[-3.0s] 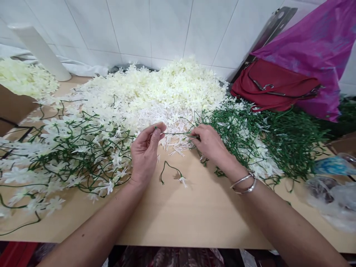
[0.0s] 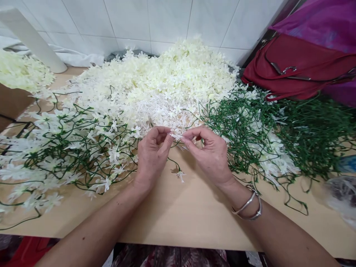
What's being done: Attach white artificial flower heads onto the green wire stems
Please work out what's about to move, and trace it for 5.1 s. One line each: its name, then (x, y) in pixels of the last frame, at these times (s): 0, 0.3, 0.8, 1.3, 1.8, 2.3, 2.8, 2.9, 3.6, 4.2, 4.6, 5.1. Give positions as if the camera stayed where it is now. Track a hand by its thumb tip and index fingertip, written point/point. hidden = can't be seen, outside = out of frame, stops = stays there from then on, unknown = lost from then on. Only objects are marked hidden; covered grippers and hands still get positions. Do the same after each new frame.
green wire stem with white blossom: (171, 160) (171, 160) (171, 160) (171, 160) (171, 160) (171, 160) (173, 150) (174, 150) (176, 167) (174, 172) (174, 170) (176, 169)
white artificial flower head: (175, 136) (176, 136) (181, 134) (183, 136) (187, 132) (196, 129) (196, 129) (197, 128) (189, 148) (184, 153) (182, 152) (185, 151)
left hand: (174, 134)/(171, 133) (172, 130)/(168, 131) (180, 137)/(177, 139) (180, 140)/(180, 139) (173, 136)/(177, 131) (157, 173)/(165, 173) (163, 159)/(166, 156) (165, 160)/(167, 155) (181, 153)/(178, 152) (181, 156)/(180, 156) (180, 155)/(178, 152) (177, 154)/(178, 154)
right hand: (185, 137)/(184, 138) (187, 140)/(185, 137) (183, 138)/(186, 134) (182, 138)/(182, 133) (191, 129)/(196, 132) (196, 127)/(202, 129) (195, 127)/(201, 130) (196, 127)/(201, 129) (189, 150)/(191, 146) (184, 154)/(188, 152) (180, 154)/(187, 151) (182, 154)/(189, 148)

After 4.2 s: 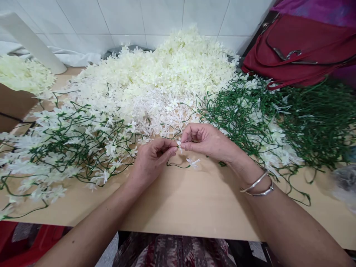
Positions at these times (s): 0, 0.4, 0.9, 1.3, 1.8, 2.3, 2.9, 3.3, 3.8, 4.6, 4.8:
white artificial flower head: hidden hidden hidden hidden hidden hidden hidden hidden (158, 132) (167, 134) (172, 136)
small white plastic stamen pin: hidden hidden hidden hidden hidden hidden hidden (188, 122) (191, 123) (189, 122) (198, 116)
left hand: (177, 148)/(176, 149) (176, 149)/(175, 145) (173, 147)/(174, 148) (173, 148)/(173, 150) (172, 148)/(172, 151) (129, 123)/(143, 113) (153, 130)/(158, 125) (156, 129)/(160, 126) (160, 133)/(162, 125) (165, 136)/(163, 134) (171, 137)/(167, 133)
right hand: (179, 146)/(183, 144) (175, 146)/(183, 143) (177, 146)/(185, 141) (174, 145)/(183, 141) (172, 146)/(181, 142) (189, 121)/(188, 122) (176, 144)/(176, 147) (190, 124)/(190, 129) (192, 123)/(190, 124) (190, 125)/(188, 124) (202, 117)/(197, 117)

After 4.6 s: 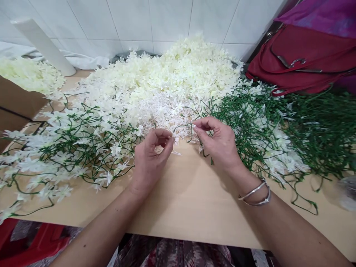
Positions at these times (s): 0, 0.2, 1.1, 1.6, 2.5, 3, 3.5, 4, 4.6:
white artificial flower head: (173, 136) (178, 139) (176, 138) (181, 138) (180, 135) (178, 135) (180, 135) (178, 134) (175, 134)
small white plastic stamen pin: (194, 125) (204, 120) (181, 139) hidden hidden hidden hidden hidden hidden
left hand: (171, 139)/(169, 137) (177, 140)/(173, 136) (172, 136)/(168, 136) (178, 140)/(177, 140) (178, 140)/(177, 138) (177, 139)/(176, 136) (178, 140)/(176, 139) (180, 138)/(176, 136) (176, 135)/(172, 134)
right hand: (195, 128)/(193, 127) (208, 121)/(202, 121) (182, 141)/(186, 141) (183, 138)/(188, 140) (183, 137)/(186, 135) (179, 139)/(181, 137) (180, 139)/(182, 141) (180, 138)/(181, 136) (178, 140)/(179, 139)

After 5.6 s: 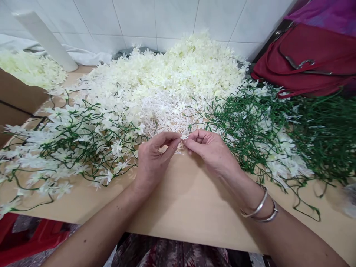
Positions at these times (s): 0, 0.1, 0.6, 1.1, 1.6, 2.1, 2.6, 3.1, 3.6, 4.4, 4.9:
white artificial flower head: (184, 137) (183, 138) (183, 139) (180, 137) (179, 135) (184, 134) (178, 137) (182, 137) (185, 136) (226, 113) (221, 114)
left hand: (179, 141)/(181, 139) (179, 141)/(180, 140) (181, 142)/(181, 140) (180, 138)/(179, 136) (183, 138)/(179, 135) (182, 140)/(181, 139) (180, 138)/(176, 136) (179, 144)/(183, 142) (180, 143)/(182, 139) (184, 147)/(189, 143) (189, 131)/(190, 134)
right hand: (183, 143)/(188, 145) (182, 143)/(187, 145) (182, 140)/(186, 137) (181, 139)/(184, 137) (180, 139)/(183, 137) (181, 137)/(186, 130) (181, 139)/(179, 142) (186, 139)/(183, 138) (189, 137)/(187, 141) (222, 113)/(224, 116) (221, 116)/(220, 118)

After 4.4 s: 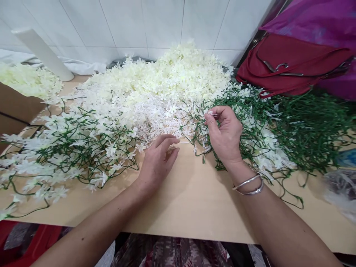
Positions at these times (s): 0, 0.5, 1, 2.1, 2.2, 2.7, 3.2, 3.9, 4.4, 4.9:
white artificial flower head: (210, 113) (205, 115) (203, 115) (191, 174) (190, 173) (187, 174) (188, 171) (187, 176) (181, 166) (180, 164)
green wire stem: hidden hidden (166, 165) (172, 188) (172, 188) (173, 190) (172, 190) (171, 192) (175, 190) (168, 187)
left hand: (175, 147)/(179, 142) (179, 131)/(180, 134) (173, 151)/(172, 149) (184, 173)/(183, 175) (184, 173)/(182, 175) (182, 171)/(181, 176) (182, 171)/(181, 173) (184, 173)/(182, 178) (176, 168)/(178, 169) (171, 159)/(174, 160)
right hand: (207, 114)/(209, 116) (206, 116)/(206, 118) (199, 116)/(202, 117) (189, 172)/(189, 173) (188, 172)/(188, 174) (185, 172)/(186, 173) (190, 171)/(188, 166) (186, 173)/(188, 175) (195, 162)/(195, 159) (189, 135)/(187, 140)

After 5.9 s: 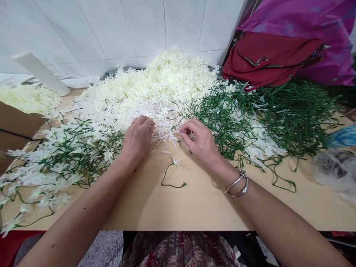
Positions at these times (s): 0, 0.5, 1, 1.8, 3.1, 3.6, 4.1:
white artificial flower head: hidden (163, 133) (165, 133) (164, 133) (170, 135) stops
small white plastic stamen pin: (177, 132) (178, 128) (176, 131) (171, 136) hidden hidden hidden
left hand: (153, 127)/(156, 129) (164, 130)/(158, 135) (163, 130)/(159, 132) (163, 132)/(156, 129) (170, 137)/(165, 134) stops
right hand: (183, 132)/(181, 135) (180, 130)/(181, 129) (173, 134)/(177, 132) (169, 138)/(172, 138) (175, 137)/(172, 140) (176, 137)/(171, 138) (172, 137)/(173, 137)

